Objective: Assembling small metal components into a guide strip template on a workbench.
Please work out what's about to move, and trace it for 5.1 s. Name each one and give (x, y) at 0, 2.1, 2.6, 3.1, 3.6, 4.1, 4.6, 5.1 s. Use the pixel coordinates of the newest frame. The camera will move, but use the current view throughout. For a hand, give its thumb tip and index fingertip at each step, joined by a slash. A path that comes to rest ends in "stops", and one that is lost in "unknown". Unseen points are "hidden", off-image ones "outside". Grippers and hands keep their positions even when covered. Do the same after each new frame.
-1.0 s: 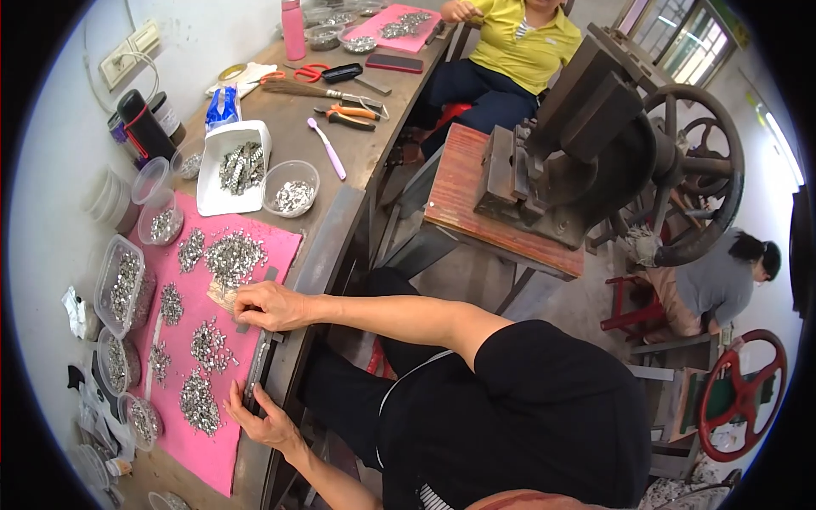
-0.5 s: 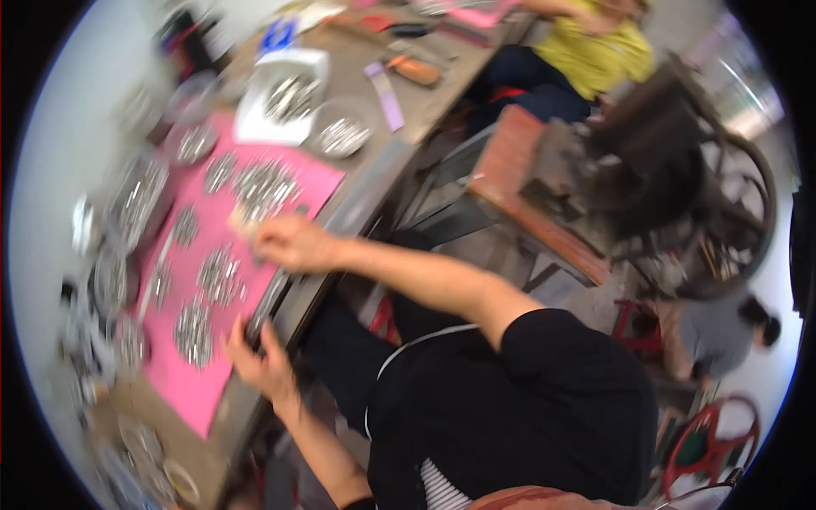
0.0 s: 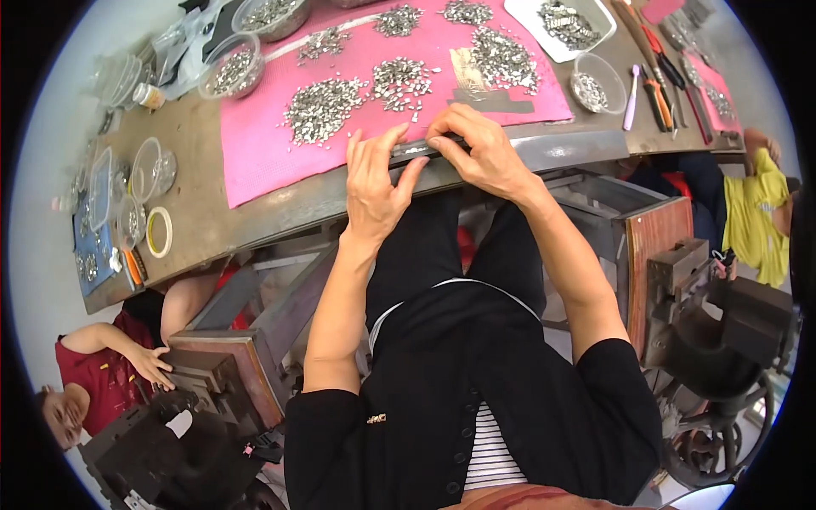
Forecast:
left hand: (422, 160)/(405, 126) (381, 107)/(375, 98) (369, 106)/(365, 102) (388, 110)/(390, 102) (384, 119)/(383, 112) (395, 120)/(390, 116) (417, 146)/(415, 139) (421, 151)/(417, 143)
right hand: (435, 140)/(438, 134) (400, 101)/(398, 93) (402, 104)/(407, 99) (439, 103)/(444, 102) (449, 107)/(448, 99) (438, 142)/(441, 136) (439, 144)/(440, 137) (450, 147)/(447, 138)

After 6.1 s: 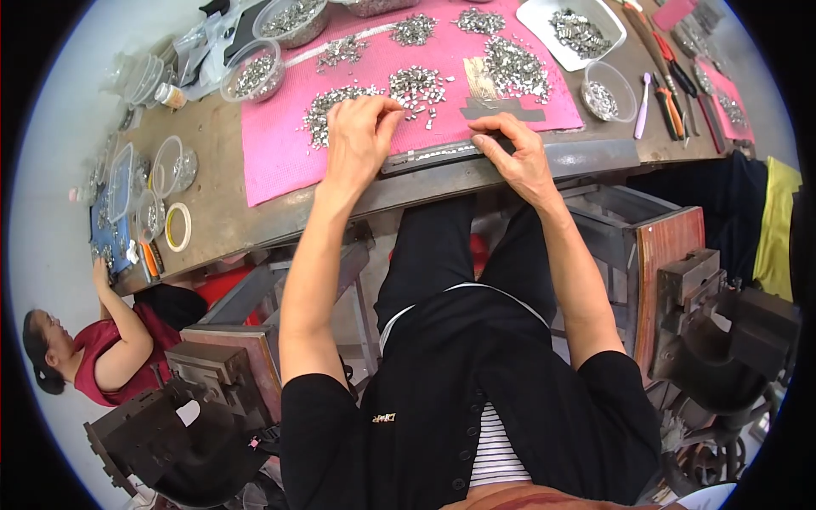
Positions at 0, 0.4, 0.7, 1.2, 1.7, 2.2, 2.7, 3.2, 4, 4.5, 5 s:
dark metal guide strip template: (440, 156) (450, 150) (423, 159) (425, 149) (455, 140) (459, 147) (458, 151) (444, 157) (454, 146) stops
left hand: (401, 115)/(396, 111) (408, 111)/(398, 104) (375, 114)/(371, 112) (384, 108)/(381, 104) (435, 123)/(434, 118) (439, 146)/(437, 139) (443, 158)/(443, 147) (353, 64)/(347, 62) (430, 135)/(427, 129) (446, 153)/(441, 143) (442, 150)/(439, 140)
right hand: (477, 138)/(475, 126) (485, 130)/(481, 121) (463, 137)/(458, 130) (465, 129)/(463, 123) (487, 121)/(482, 116) (477, 130)/(475, 123) (480, 133)/(476, 127) (483, 133)/(478, 129) (478, 126)/(475, 120) (477, 127)/(471, 120) (471, 137)/(470, 128)

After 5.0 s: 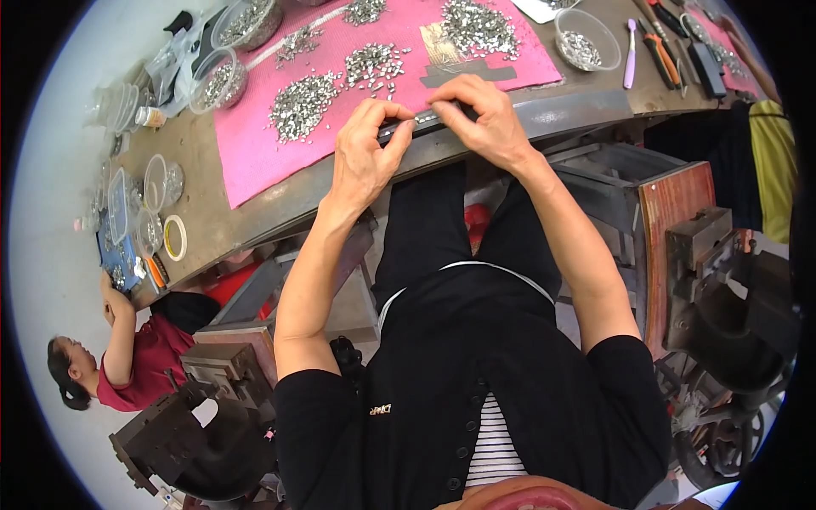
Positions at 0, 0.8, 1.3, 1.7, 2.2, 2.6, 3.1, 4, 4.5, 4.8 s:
dark metal guide strip template: (425, 121) (411, 124) (411, 123) (407, 131) (405, 128) (406, 127) (424, 126) (697, 256) (704, 256) (707, 253)
left hand: (408, 126)/(404, 116) (404, 132)/(397, 114) (406, 128)/(399, 111) (423, 124)/(415, 117) (407, 140)/(389, 112) (407, 139)/(391, 112) (372, 151)/(359, 133) (707, 228)/(716, 231) (691, 267)/(706, 234) (680, 280)/(713, 237)
right hand: (438, 107)/(435, 98) (419, 110)/(424, 105) (416, 102)/(426, 96) (420, 106)/(423, 98) (426, 115)/(425, 107) (428, 117)/(422, 110) (477, 137)/(469, 98) (671, 267)/(685, 291) (664, 492)/(663, 505) (692, 450)/(689, 455)

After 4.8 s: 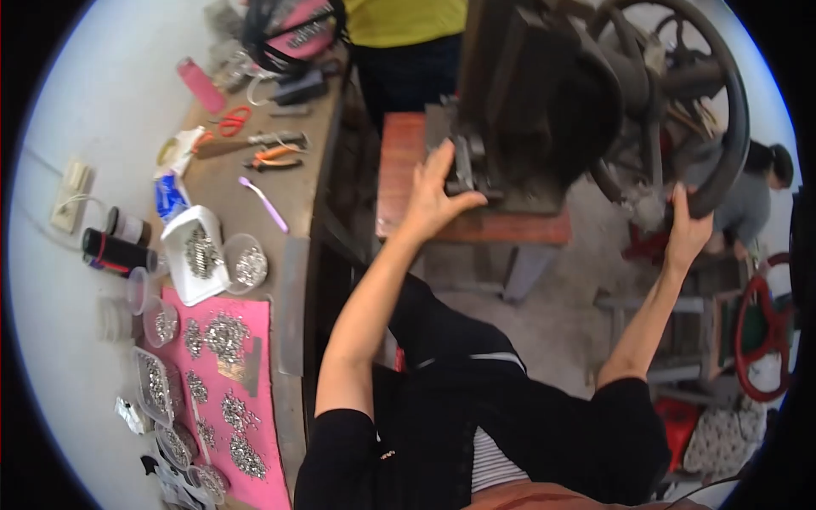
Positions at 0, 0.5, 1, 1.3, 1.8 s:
large dark press handwheel: (666, 108) (678, 123) stops
left hand: (481, 203)/(450, 143) (497, 195)/(465, 136) (483, 184)/(475, 168) (481, 183)/(474, 165) (490, 185)/(461, 148)
right hand: (682, 184)/(687, 186) (729, 91)/(721, 89) (725, 85)/(717, 84) stops

